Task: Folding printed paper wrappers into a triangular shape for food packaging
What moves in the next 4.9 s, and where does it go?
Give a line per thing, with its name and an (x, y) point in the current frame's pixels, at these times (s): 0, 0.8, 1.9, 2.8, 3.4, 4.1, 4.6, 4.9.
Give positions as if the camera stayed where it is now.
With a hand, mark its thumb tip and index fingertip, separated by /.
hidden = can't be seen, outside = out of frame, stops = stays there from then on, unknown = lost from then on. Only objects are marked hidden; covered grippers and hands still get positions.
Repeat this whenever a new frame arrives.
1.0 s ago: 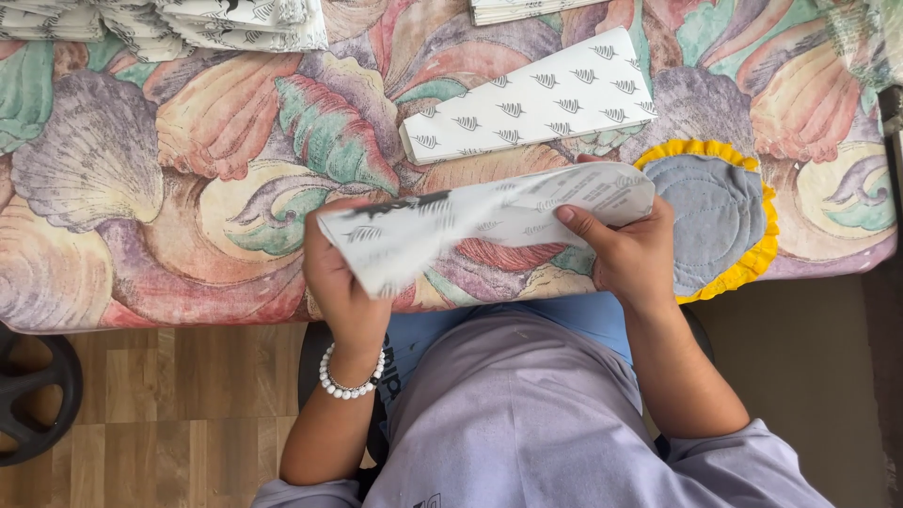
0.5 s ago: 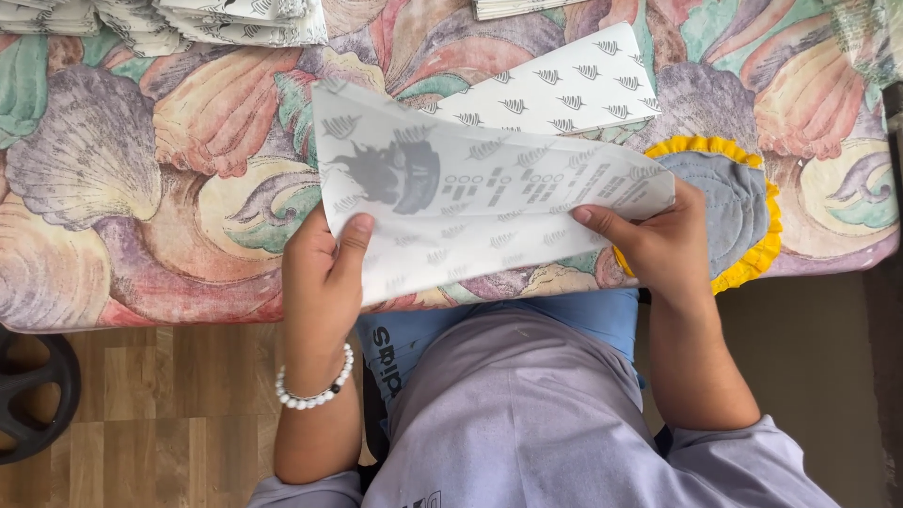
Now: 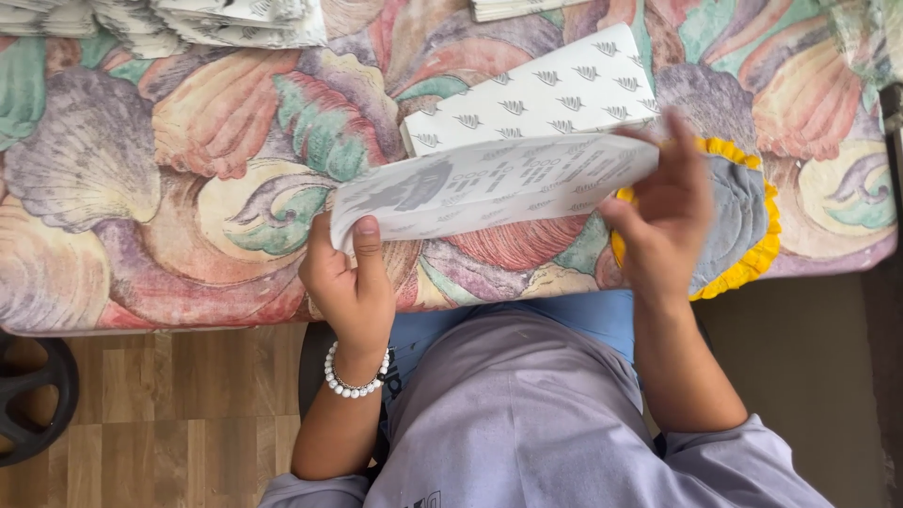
white printed paper wrapper: (487, 186) (474, 264) (482, 275) stops
left hand: (362, 220)/(363, 210) (367, 289)/(351, 258) (379, 186)/(387, 196) (379, 186)/(366, 204) (385, 222)/(417, 188) (376, 188)/(375, 196) (366, 188)/(365, 201) (360, 189)/(360, 210)
right hand: (597, 203)/(659, 136) (494, 170)/(495, 179) (471, 185)/(464, 188) (480, 196)/(423, 195) (476, 197)/(428, 193) (474, 187)/(395, 190) (465, 195)/(392, 193) (463, 198)/(391, 193)

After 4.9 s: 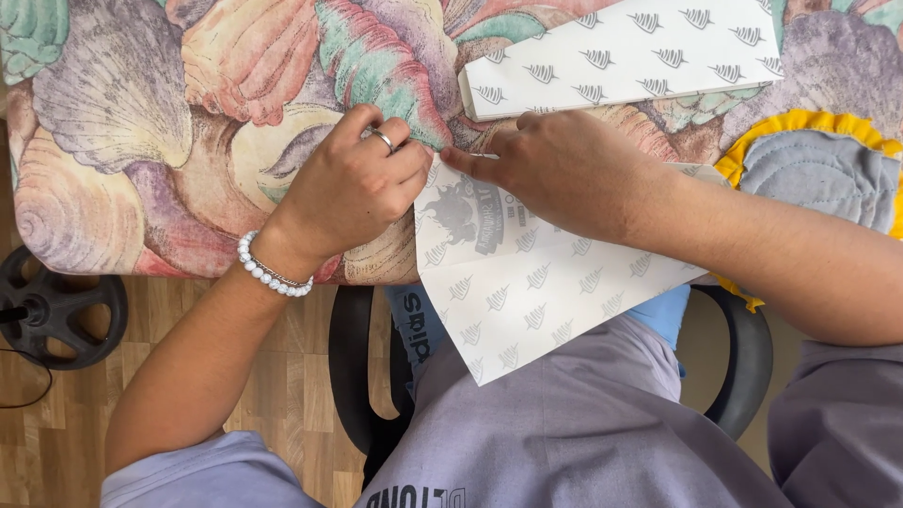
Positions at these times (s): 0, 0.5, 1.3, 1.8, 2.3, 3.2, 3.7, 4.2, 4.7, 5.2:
left hand: (411, 147)/(408, 169) (392, 151)/(387, 156) (450, 218)/(463, 159) (455, 220)/(471, 152) (480, 217)/(496, 148) (480, 221)/(514, 153) (496, 212)/(516, 157) (513, 222)/(534, 157) (530, 222)/(560, 157) (534, 222)/(561, 159)
right hand: (525, 163)/(443, 150) (527, 163)/(440, 149) (552, 161)/(483, 154) (666, 150)/(594, 143) (678, 175)/(597, 156) (657, 178)/(568, 163) (652, 179)/(567, 165) (707, 183)/(642, 164) (687, 190)/(631, 167) (659, 174)/(621, 153)

